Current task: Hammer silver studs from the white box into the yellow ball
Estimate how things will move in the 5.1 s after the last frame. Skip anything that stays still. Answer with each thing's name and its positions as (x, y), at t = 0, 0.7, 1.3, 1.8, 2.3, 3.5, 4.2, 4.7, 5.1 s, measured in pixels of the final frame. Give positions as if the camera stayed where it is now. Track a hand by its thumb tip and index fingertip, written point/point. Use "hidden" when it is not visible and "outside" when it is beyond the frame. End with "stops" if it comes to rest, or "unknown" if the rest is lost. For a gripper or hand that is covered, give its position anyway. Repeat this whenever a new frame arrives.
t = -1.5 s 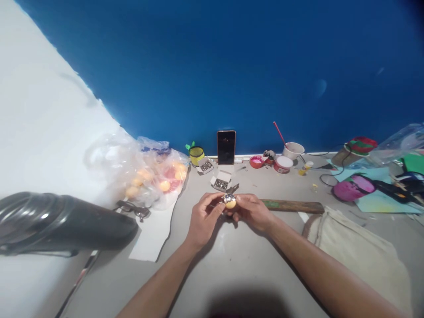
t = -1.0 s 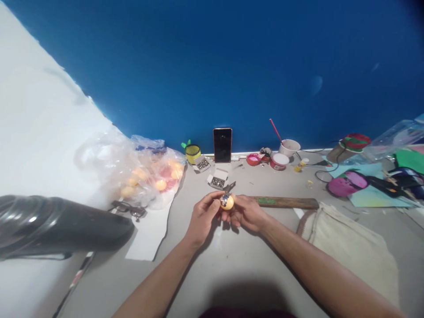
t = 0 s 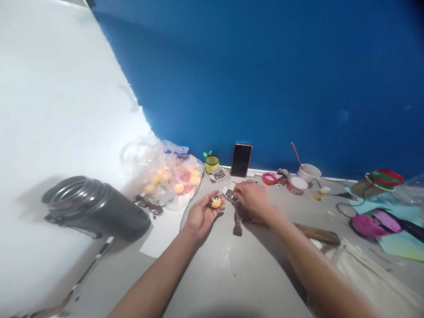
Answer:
yellow ball with silver studs: (215, 202) (214, 197) (213, 199) (215, 199) (213, 198) (210, 198) (209, 201) (206, 206) (207, 205)
small silver stud: hidden hidden hidden hidden hidden (227, 196) (217, 200) (211, 204) (209, 205)
left hand: (213, 196)/(218, 193) (211, 195)/(215, 189) (210, 194)/(216, 188) (213, 196)/(218, 190) (210, 194)/(215, 190) (205, 192)/(213, 190) (206, 190)/(213, 195) (209, 193)/(209, 203) (206, 196)/(209, 206)
right hand: (236, 190)/(237, 194) (232, 195)/(232, 197) (233, 194)/(233, 197) (233, 194)/(233, 198) (236, 194)/(236, 196) (234, 193)/(230, 194) (218, 201)/(220, 201) (211, 207)/(214, 206) (208, 208)/(212, 208)

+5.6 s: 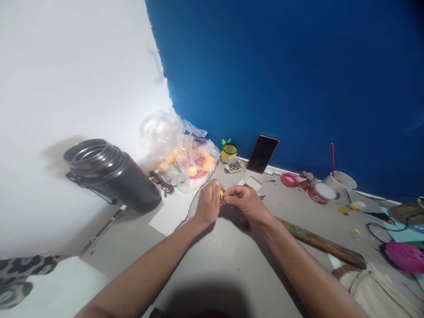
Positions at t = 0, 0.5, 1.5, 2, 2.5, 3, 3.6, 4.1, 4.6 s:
yellow ball with silver studs: (221, 194) (221, 194) (222, 196) (221, 194) (223, 188) (225, 194) (230, 203) stops
claw hammer with wooden handle: (299, 234) (299, 234) (299, 234) (299, 234) (298, 231) (308, 221) (293, 219) (298, 219) (319, 235)
left hand: (219, 184)/(222, 197) (217, 184)/(221, 196) (218, 184)/(220, 197) (218, 184)/(220, 196) (232, 194)/(228, 188) (232, 203)/(231, 195) (236, 210)/(235, 206) (231, 210)/(232, 205) (232, 207)/(231, 206)
right hand: (224, 200)/(225, 200) (222, 199)/(226, 200) (223, 199)/(224, 201) (223, 197)/(225, 199) (262, 219)/(267, 216) (265, 204)/(268, 199) (261, 207)/(259, 206) (263, 205)/(263, 206) (276, 203)/(277, 201)

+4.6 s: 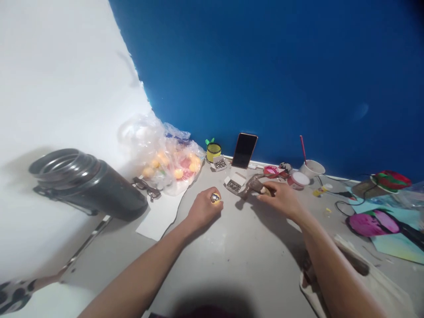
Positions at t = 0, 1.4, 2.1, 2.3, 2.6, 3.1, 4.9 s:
yellow ball with silver studs: (215, 198) (213, 190) (196, 183) (189, 192) (191, 200) (199, 196) hidden
left hand: (219, 203)/(218, 203) (221, 197)/(218, 188) (207, 179)/(206, 185) (202, 184)/(205, 178) (203, 189)/(208, 175) (213, 184)/(217, 185) unknown
right hand: (258, 195)/(259, 193) (236, 186)/(234, 189) (224, 176)/(211, 178) (230, 177)/(203, 175) (242, 179)/(204, 172) (236, 177)/(224, 174) (272, 163)/(272, 164)

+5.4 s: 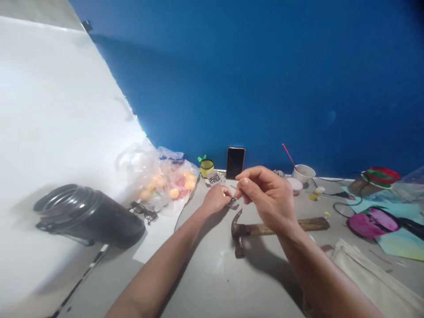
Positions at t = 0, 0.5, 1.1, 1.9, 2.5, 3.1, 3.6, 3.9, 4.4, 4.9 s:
yellow ball with silver studs: hidden hidden (209, 194) (200, 201) (203, 200) (203, 201) (206, 203) (204, 204) (200, 208) (199, 209)
right hand: (240, 177)/(239, 181) (242, 176)/(238, 178) (223, 189)/(224, 192) (207, 198)/(213, 203) (209, 195)/(214, 202) (211, 194)/(216, 201) (210, 195)/(215, 201) (208, 200)/(212, 204) (204, 206)/(207, 211) (210, 201)/(211, 207)

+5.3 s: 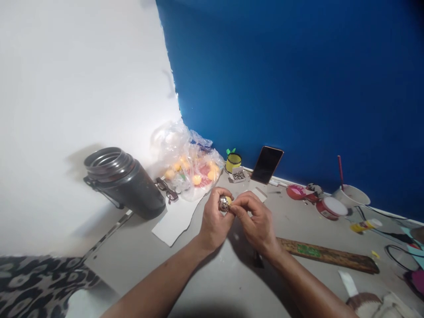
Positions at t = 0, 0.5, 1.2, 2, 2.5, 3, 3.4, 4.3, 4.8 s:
yellow ball with silver studs: (225, 203) (224, 205) (225, 206) (225, 206) (226, 204) (228, 202) (222, 209) (224, 213) (224, 213)
small silver stud: (230, 206) hidden hidden hidden (236, 203) (238, 200) (231, 211) hidden hidden
left hand: (232, 207)/(229, 200) (235, 206)/(229, 201) (236, 206)/(230, 202) (232, 208)/(229, 203) (240, 206)/(231, 198) (227, 191)/(230, 191) (211, 189)/(223, 204) (216, 196)/(223, 208) (217, 197)/(223, 208)
right hand: (233, 204)/(232, 212) (232, 205)/(233, 214) (232, 207)/(235, 215) (234, 205)/(235, 214) (237, 200)/(239, 210) (240, 200)/(243, 209) (232, 207)/(235, 216) (229, 215)/(232, 226) (230, 214)/(232, 225)

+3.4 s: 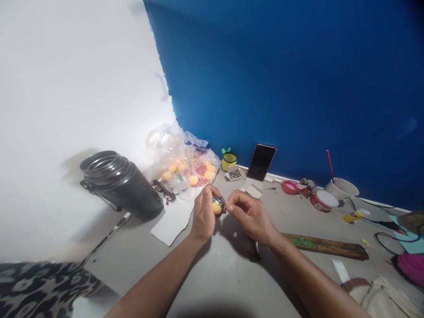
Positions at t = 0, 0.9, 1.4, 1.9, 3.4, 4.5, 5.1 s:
yellow ball with silver studs: (217, 206) (220, 209) (219, 210) (217, 205) (244, 205) (240, 213) (241, 215)
small silver stud: (226, 208) hidden hidden hidden (259, 207) (251, 213) hidden
left hand: (206, 187)/(219, 202) (211, 194)/(219, 205) (212, 194)/(219, 206) (209, 186)/(219, 199) (256, 214)/(248, 194) (253, 220)/(249, 212) (250, 220)/(247, 214)
right hand: (227, 204)/(231, 212) (225, 212)/(228, 222) (225, 211)/(228, 220) (226, 208)/(230, 217) (266, 205)/(262, 217) (253, 212)/(254, 221) (248, 213)/(252, 224)

